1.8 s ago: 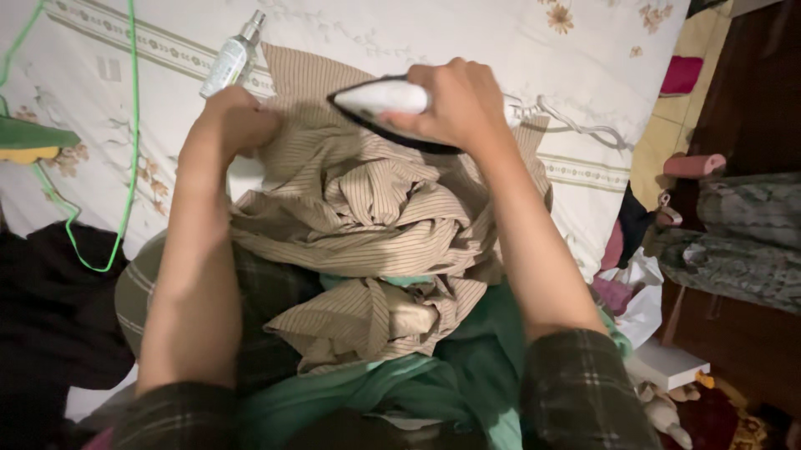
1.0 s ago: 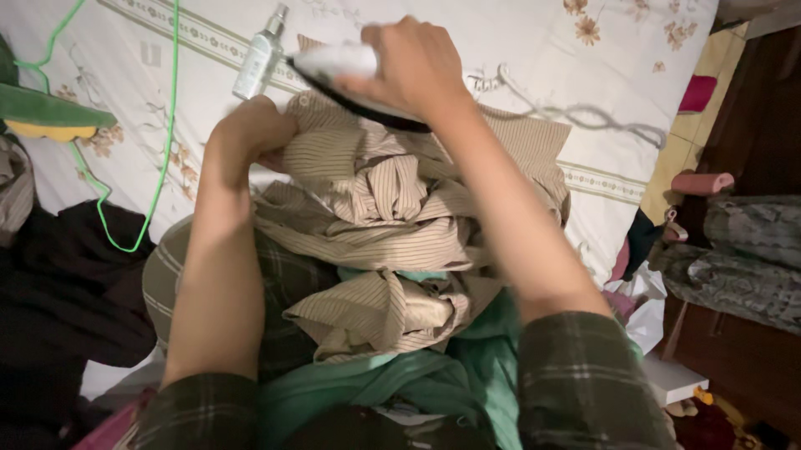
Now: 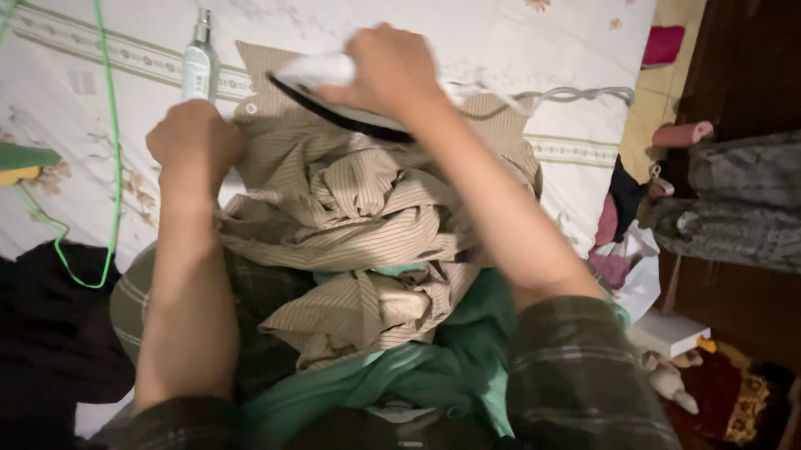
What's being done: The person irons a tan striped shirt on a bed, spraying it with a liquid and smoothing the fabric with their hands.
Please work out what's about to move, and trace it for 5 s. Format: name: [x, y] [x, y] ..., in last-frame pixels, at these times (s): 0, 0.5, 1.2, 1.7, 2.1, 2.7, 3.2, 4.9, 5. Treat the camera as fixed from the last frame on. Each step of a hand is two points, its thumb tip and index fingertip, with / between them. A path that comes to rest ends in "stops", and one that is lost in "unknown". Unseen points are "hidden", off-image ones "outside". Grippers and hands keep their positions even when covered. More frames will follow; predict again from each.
white clothes iron: [344, 93] [496, 110] [484, 118] [376, 82] [506, 118] [528, 76] [549, 37] [497, 58] [438, 102]
tan striped shirt: [373, 202] [392, 201] [392, 201] [392, 201] [392, 201] [392, 201] [393, 208] [389, 219] [388, 219]
left hand: [229, 124]/[212, 126] [337, 113]/[328, 60] [341, 115]/[313, 60] [240, 75]/outside [293, 81]/outside [342, 96]/[338, 40] [347, 88]/[352, 52] [308, 136]/[286, 104] [283, 140]/[277, 111]
right hand: [326, 94]/[361, 71] [484, 112]/[528, 98] [470, 135]/[498, 101] [363, 83]/[389, 53] [498, 125]/[533, 99] unknown

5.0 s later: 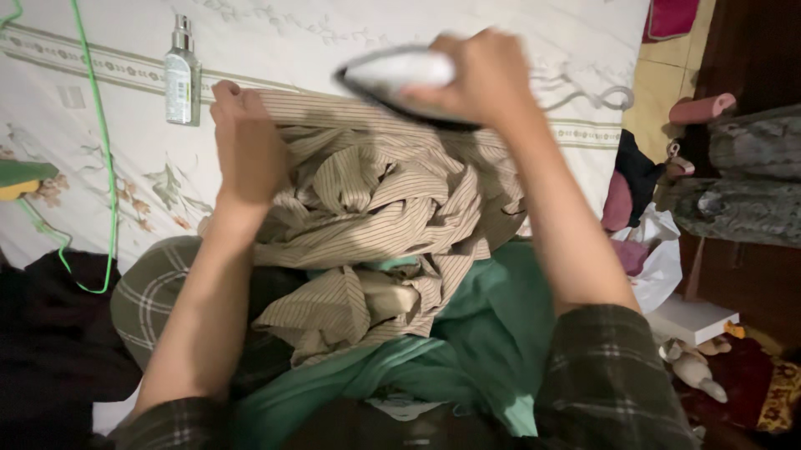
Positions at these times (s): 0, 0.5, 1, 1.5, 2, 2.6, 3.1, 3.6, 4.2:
white clothes iron: [413, 82] [483, 120] [413, 101] [291, 86] [266, 86] [428, 113] [465, 119] [574, 46] outside
tan striped shirt: [373, 206] [370, 212] [359, 211] [351, 207] [349, 203] [363, 210] [370, 210] [368, 212] [361, 201]
left hand: [264, 135]/[256, 105] [257, 123]/[253, 97] [250, 110]/[204, 87] [202, 132]/[189, 128] [181, 156]/[170, 143] [224, 97]/[207, 103] [304, 106]/[303, 85] [319, 116]/[314, 102] [328, 144]/[317, 121]
right hand: [401, 92]/[432, 55] [473, 139]/[495, 102] [398, 116]/[440, 92] [277, 100]/[304, 63] [253, 102]/[276, 67] [419, 134]/[441, 89] [453, 141]/[486, 103] [569, 36]/[597, 24] outside

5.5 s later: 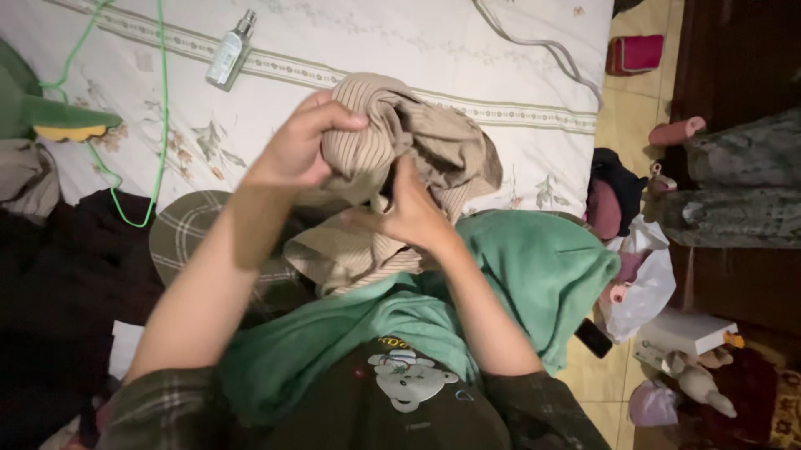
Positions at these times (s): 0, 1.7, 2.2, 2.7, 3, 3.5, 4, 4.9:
tan striped shirt: [394, 162] hidden hidden hidden [325, 122] [237, 153] [187, 89] [297, 121]
green fleece blanket: [432, 306] [432, 306] [418, 324] [427, 348] [441, 301] stops
right hand: [350, 221]/[392, 147] [331, 251]/[338, 255] [352, 230]/[368, 182] [319, 321]/[306, 298] [335, 171]/[343, 135] [415, 134]/[390, 120] [247, 144]/[235, 134] [416, 164]/[421, 123]

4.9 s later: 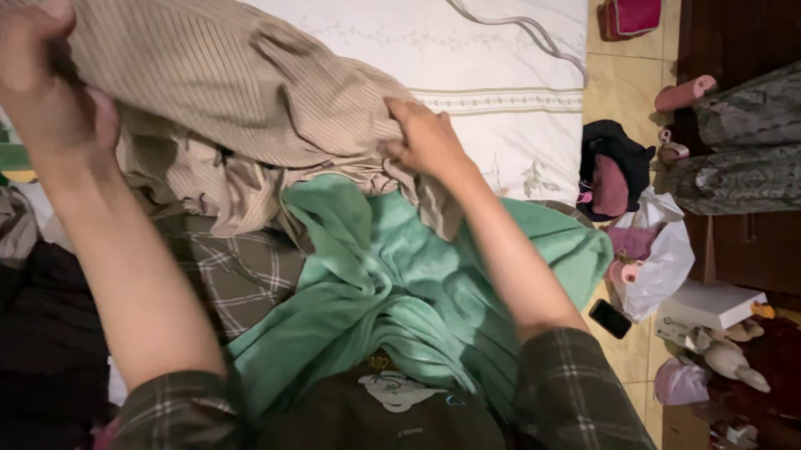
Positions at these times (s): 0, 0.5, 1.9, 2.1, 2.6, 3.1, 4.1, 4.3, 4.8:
tan striped shirt: [250, 112] [268, 115] [237, 92] [239, 107] [226, 127] [240, 143] [254, 147] [245, 137] [253, 134]
left hand: [40, 28]/[47, 43] [52, 40]/outside outside [86, 32]/outside [342, 207]/[331, 195] [229, 70]/[243, 51] [272, 99]/[281, 73] [215, 40]/[210, 30] [283, 103]/[275, 93]
right hand: [390, 144]/[389, 101] [495, 128]/[496, 113] [478, 112]/[472, 82] [533, 84]/[558, 80] [551, 83]/[547, 99] [551, 105]/[551, 117] [553, 116]/[551, 125] [551, 106]/[552, 118] [537, 69]/[545, 64]

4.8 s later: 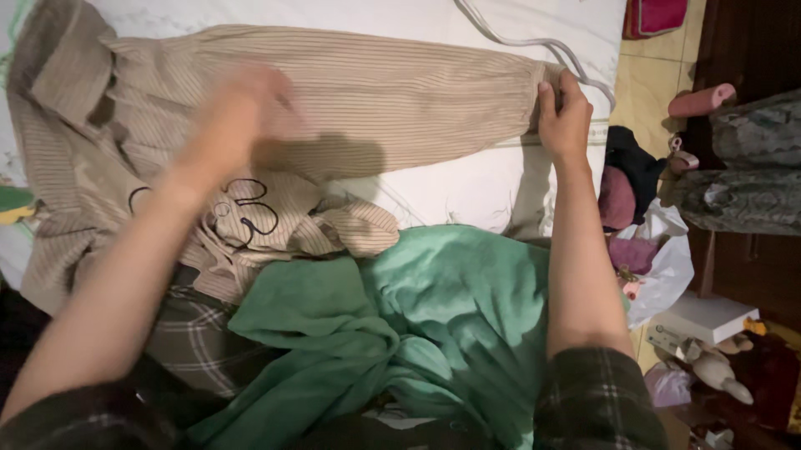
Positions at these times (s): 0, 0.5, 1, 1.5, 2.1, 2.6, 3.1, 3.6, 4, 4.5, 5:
tan striped shirt: [250, 150] [254, 130] [245, 136] [253, 135] [260, 134] [268, 132] [263, 133] [259, 134] [259, 134] [264, 126] [271, 127]
left hand: [281, 125]/[272, 115] [313, 181]/[323, 144] [321, 65]/[296, 18] unknown
right hand: [547, 84]/[555, 78] [546, 90]/[552, 76] [570, 81]/[575, 66] [551, 89]/[563, 70] [564, 82]/[569, 96] [533, 98]/[541, 100] [537, 97]/[567, 91] [383, 172]/[382, 127] [386, 148]/[386, 110] [545, 75]/[572, 75] [570, 51]/[575, 61]

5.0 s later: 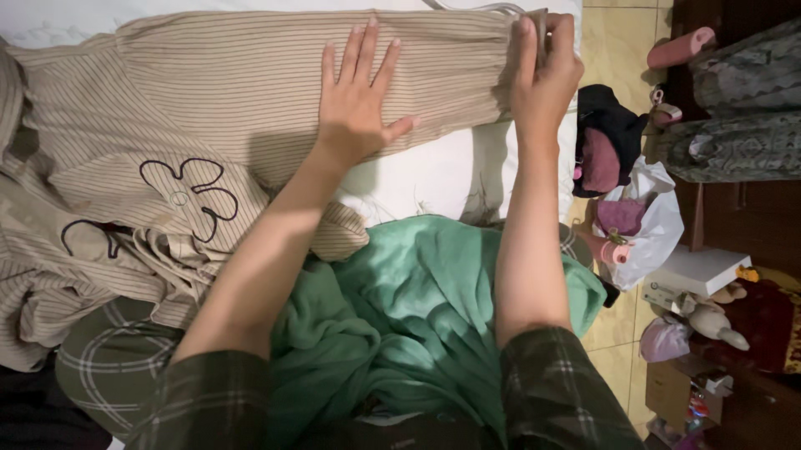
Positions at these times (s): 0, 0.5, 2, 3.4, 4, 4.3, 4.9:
tan striped shirt: [213, 138] [194, 150] [194, 150] [189, 179] [156, 192] [146, 209] [146, 209]
small clear spray bottle: hidden hidden hidden hidden hidden [82, 103] [16, 139]
left hand: [418, 120]/[394, 36] [337, 109]/[305, 38] [297, 191]/[254, 80] outside [85, 132]/[59, 103] [82, 117]/[85, 130] [12, 140]/outside
right hand: [528, 23]/[536, 33] [397, 67]/[407, 23] [395, 60]/[419, 11] [160, 114]/[129, 59] [174, 116]/[150, 61] [178, 119]/[148, 63] [147, 82]/[123, 37]

